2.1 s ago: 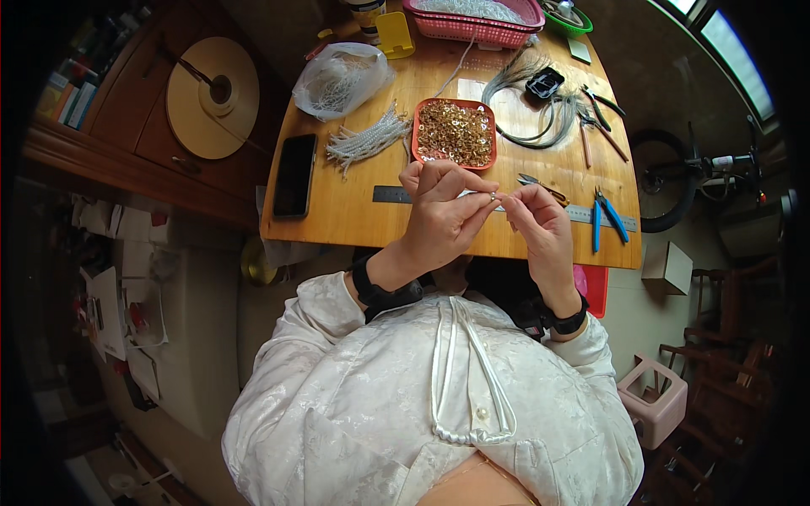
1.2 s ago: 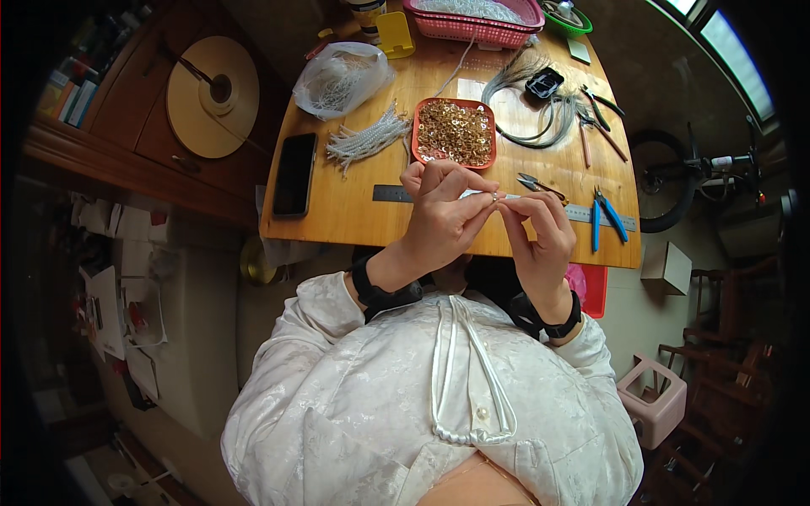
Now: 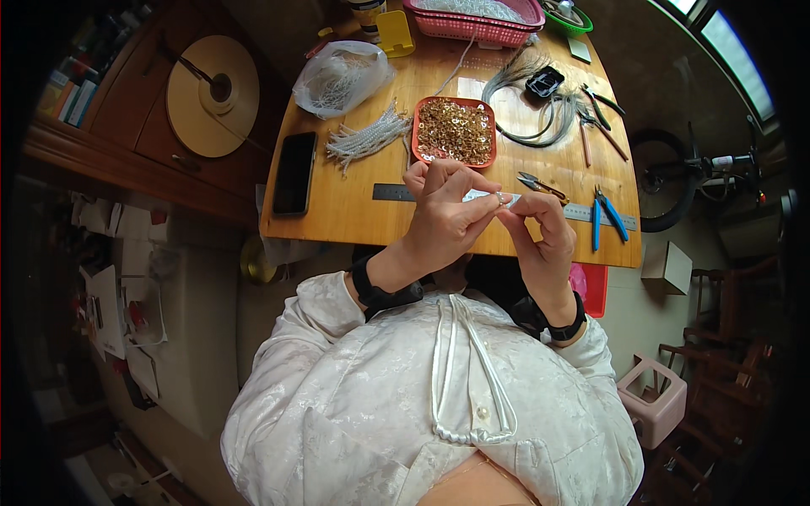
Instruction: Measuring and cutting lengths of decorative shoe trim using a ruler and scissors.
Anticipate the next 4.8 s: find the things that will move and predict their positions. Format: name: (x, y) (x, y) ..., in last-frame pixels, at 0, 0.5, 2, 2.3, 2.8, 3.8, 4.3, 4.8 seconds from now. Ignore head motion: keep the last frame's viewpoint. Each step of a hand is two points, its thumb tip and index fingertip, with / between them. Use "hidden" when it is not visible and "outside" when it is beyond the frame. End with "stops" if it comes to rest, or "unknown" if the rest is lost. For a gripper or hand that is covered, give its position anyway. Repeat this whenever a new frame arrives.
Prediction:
short white beaded strand with gold clasp: (499, 199) (500, 201) (499, 213) (474, 230) (492, 203) (477, 223) (476, 211) (484, 222)
left hand: (495, 211)/(499, 202) (497, 214)/(501, 206) (499, 226)/(503, 220) (493, 211)/(496, 212) (501, 206)/(495, 201) (495, 204)/(499, 200) (493, 191)/(495, 188) (486, 186)/(498, 189)
right hand: (505, 213)/(518, 208) (509, 212)/(522, 205) (565, 177)/(555, 172) (540, 184)/(535, 180) (541, 196)/(541, 184) (506, 242)/(502, 247) (508, 240)/(506, 249) (554, 202)/(540, 219)

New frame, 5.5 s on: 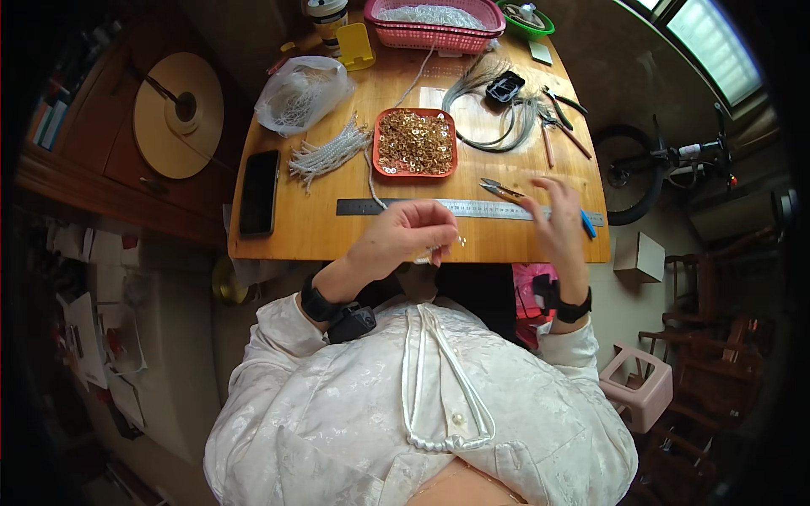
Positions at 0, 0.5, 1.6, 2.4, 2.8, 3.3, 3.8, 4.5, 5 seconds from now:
short white beaded strand with gold clasp: (445, 245) (449, 219) (454, 259) (453, 274) (451, 269) (330, 122) (297, 99) hidden hidden
blue-handled cutting pliers: (585, 221) (569, 207) (486, 258) (485, 265) (483, 262) (536, 218) (564, 207) stops
left hand: (455, 238)/(458, 240) (449, 213)/(452, 214) (459, 251)/(462, 250) (462, 266)/(464, 263) (460, 259)/(462, 258) (331, 116)/(331, 117) (299, 100)/(296, 100) (301, 114)/(297, 114) (321, 175)/(328, 178)
right hand: (526, 201)/(535, 185) (566, 223)/(589, 206) (489, 277)/(486, 244) (481, 289)/(491, 249) (474, 282)/(490, 247) (527, 233)/(543, 212) (554, 213)/(572, 201) (551, 207)/(572, 195) (568, 203)/(580, 197)

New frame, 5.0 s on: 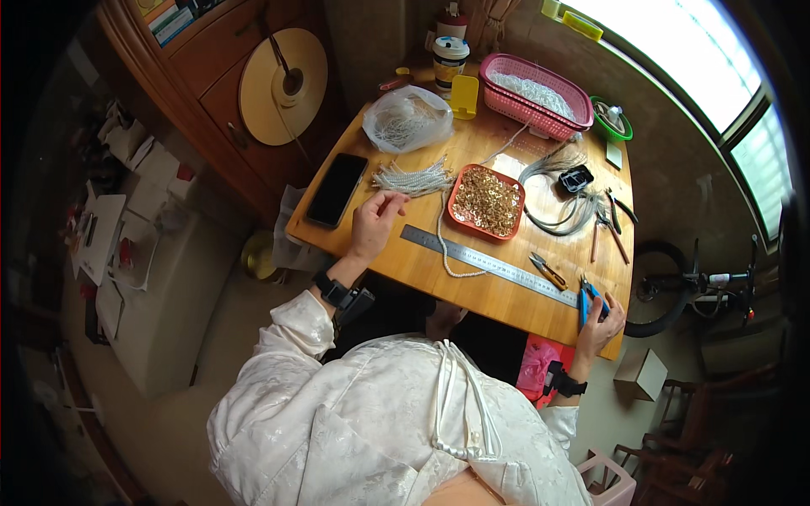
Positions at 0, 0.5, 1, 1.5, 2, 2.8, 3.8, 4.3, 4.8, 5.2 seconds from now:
left hand: (400, 197)/(404, 202) (396, 205)/(402, 215) (404, 212)/(405, 215) (412, 182)/(411, 164) (410, 171)/(408, 167) (415, 173)/(407, 167) (413, 176)/(405, 169) (411, 179)/(403, 173) (411, 179)/(405, 171) (409, 188)/(408, 176)

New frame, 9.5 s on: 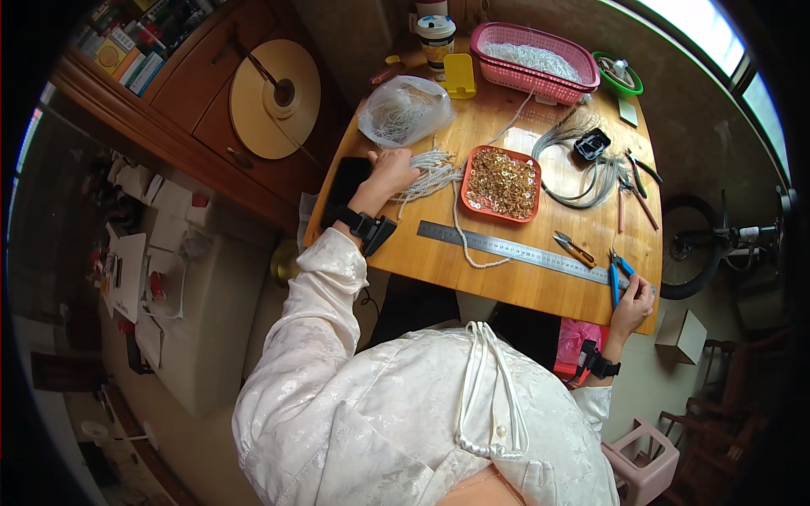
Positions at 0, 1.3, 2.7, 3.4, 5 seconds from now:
left hand: (416, 172)/(408, 165) (420, 174)/(411, 164) (416, 178)/(410, 167) (414, 186)/(415, 166) (407, 187)/(415, 169)

